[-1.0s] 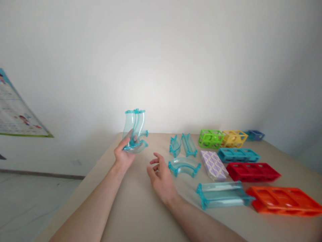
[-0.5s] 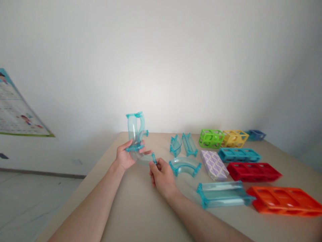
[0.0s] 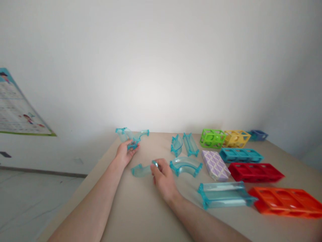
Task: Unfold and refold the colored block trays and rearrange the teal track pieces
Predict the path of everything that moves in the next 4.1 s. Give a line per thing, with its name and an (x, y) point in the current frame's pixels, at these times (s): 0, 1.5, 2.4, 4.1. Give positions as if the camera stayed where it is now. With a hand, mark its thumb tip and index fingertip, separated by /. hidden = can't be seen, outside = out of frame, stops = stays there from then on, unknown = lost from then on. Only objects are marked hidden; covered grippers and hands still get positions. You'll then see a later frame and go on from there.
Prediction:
teal curved ramp track piece: (144, 171) (144, 165) (148, 164) hidden
teal curved ramp track piece: (142, 134) (142, 134) (156, 134) (139, 163)
teal S-shaped track piece: (127, 136) (129, 147) (121, 147) (121, 147)
teal S-shaped track piece: (129, 136) (132, 145) (123, 146) (123, 146)
left hand: (132, 140)/(132, 139) (130, 139)/(129, 140) (153, 134)/(150, 133) (147, 163)/(152, 146)

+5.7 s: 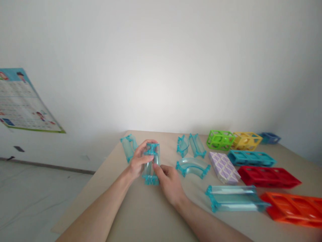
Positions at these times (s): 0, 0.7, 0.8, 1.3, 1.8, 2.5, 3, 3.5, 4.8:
teal curved ramp track piece: (152, 165) (156, 158) (154, 153) (162, 150) (165, 143) stops
teal curved ramp track piece: (150, 163) (154, 157) (152, 152) (162, 151) (165, 144) stops
teal S-shaped track piece: (129, 148) (129, 148) (129, 148) (129, 148) (129, 148) (133, 147) (141, 155) (144, 164) (153, 168)
teal S-shaped track piece: (131, 147) (131, 147) (131, 147) (131, 147) (131, 147) (135, 147) (152, 149) (154, 158) (165, 158)
left hand: (154, 157)/(156, 144) (150, 144)/(150, 136) (146, 141)/(145, 134) (160, 154)/(157, 151) (166, 151)/(165, 149) (136, 140)/(126, 135) (143, 147)/(140, 143) (147, 146)/(146, 144) (156, 148)/(159, 147)
right hand: (155, 164)/(160, 179) (169, 159)/(164, 181) (167, 161)/(162, 185) (148, 182)/(152, 201) (144, 187)/(148, 201) (144, 185)/(147, 199) (155, 168)/(156, 160) (156, 168)/(160, 158) (156, 166)/(160, 172)

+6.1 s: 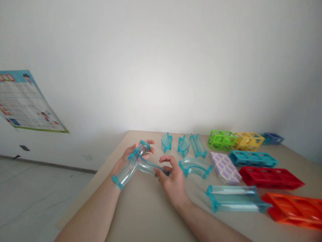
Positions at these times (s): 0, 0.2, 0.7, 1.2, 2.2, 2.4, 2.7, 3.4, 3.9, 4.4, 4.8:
teal S-shaped track piece: (129, 168) (127, 171) (142, 169) (142, 169) (147, 165) (146, 163) (144, 161) (137, 165) (148, 169) (150, 169) (152, 170)
teal S-shaped track piece: (148, 167) (147, 169) (160, 186) (163, 186) (157, 163) (155, 166) (154, 171) (152, 171) (154, 171) stops
left hand: (139, 144)/(152, 143) (133, 152)/(152, 146) (156, 148)/(164, 150) (161, 153)/(167, 157) (152, 137)/(155, 141) unknown
right hand: (157, 168)/(161, 161) (158, 166)/(168, 156) (161, 159)/(162, 157) (164, 158)/(168, 157) (155, 163)/(155, 170) (154, 167)/(158, 157) (152, 170)/(151, 155) (155, 168)/(155, 171) (161, 160)/(161, 169) stops

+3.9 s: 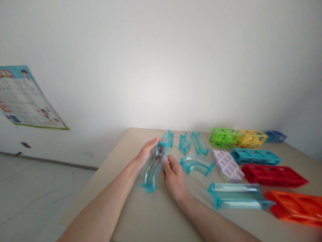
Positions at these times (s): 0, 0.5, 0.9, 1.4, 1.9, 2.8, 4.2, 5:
teal S-shaped track piece: (150, 166) (152, 166) (155, 168) (152, 160) (151, 157) (159, 155) (153, 167) (156, 160)
teal S-shaped track piece: (156, 168) (157, 167) (158, 167) (155, 159) (153, 156) (160, 153) (156, 168) (159, 161)
left hand: (159, 138)/(165, 143) (161, 138)/(161, 144) (163, 140)/(160, 145) (155, 135)/(152, 141) (149, 135)/(148, 138) (156, 147)/(158, 148) (159, 164)/(165, 158) (158, 156)/(162, 151)
right hand: (163, 157)/(164, 166) (164, 156)/(165, 167) (165, 156)/(166, 166) (161, 158)/(159, 162) (156, 167)/(158, 157) (158, 181)/(148, 181) (157, 208)/(148, 212) (160, 171)/(163, 171)

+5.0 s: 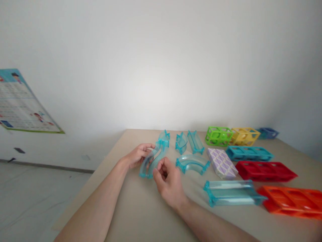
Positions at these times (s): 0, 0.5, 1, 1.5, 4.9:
teal curved ramp track piece: (164, 139) (164, 139) (164, 139) (164, 139) (156, 133)
teal S-shaped track piece: (151, 161) (161, 165) (155, 171) (158, 173) (162, 177)
teal S-shaped track piece: (154, 161) (163, 164) (156, 170) (158, 172) (162, 175)
left hand: (154, 156)/(158, 151) (158, 161)/(162, 154) (155, 164)/(157, 163) (158, 170)/(154, 177) (156, 136)/(158, 132)
right hand: (155, 172)/(158, 172) (149, 194)/(154, 194) (160, 172)/(156, 169) (163, 174)/(158, 171) (170, 130)/(173, 126)

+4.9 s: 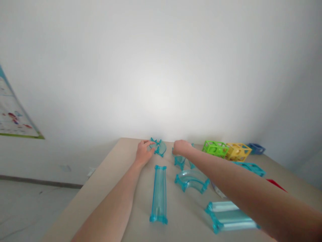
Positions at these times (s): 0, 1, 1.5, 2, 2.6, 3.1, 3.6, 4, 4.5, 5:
teal S-shaped track piece: (159, 194) (159, 194) (159, 194) (159, 194) (159, 194) (159, 194) (159, 194) (159, 194) (161, 199) (159, 145)
teal S-shaped track piece: (159, 192) (159, 192) (159, 192) (159, 192) (159, 192) (159, 192) (159, 192) (159, 192) (161, 198) (159, 144)
teal curved ramp track piece: (180, 159) (185, 155) (188, 153) (156, 138) (158, 145) hidden hidden hidden hidden hidden
short straight teal track piece: (194, 161) (194, 161) (191, 157) (159, 140) (172, 150) (172, 151) (171, 151) hidden hidden hidden
teal quarter-turn track piece: (192, 179) (192, 179) (192, 179) (192, 179) (192, 179) (180, 165) (153, 134) (170, 146) (172, 147) hidden
left hand: (154, 148)/(156, 143) (148, 146)/(147, 150) (150, 146)/(150, 143) (153, 144)/(154, 148) (159, 149)/(158, 146) (153, 143)/(155, 141) (145, 142)/(149, 142) (145, 146)/(148, 142) (149, 143)/(150, 145) unknown
right hand: (169, 142)/(172, 138) (172, 137)/(174, 134) (179, 145)/(181, 142) (155, 140)/(157, 135) (168, 147)/(170, 145) (179, 164)/(179, 161) (157, 134)/(159, 137) (172, 141)/(174, 140) (167, 196)/(156, 194) (157, 140)/(159, 141)

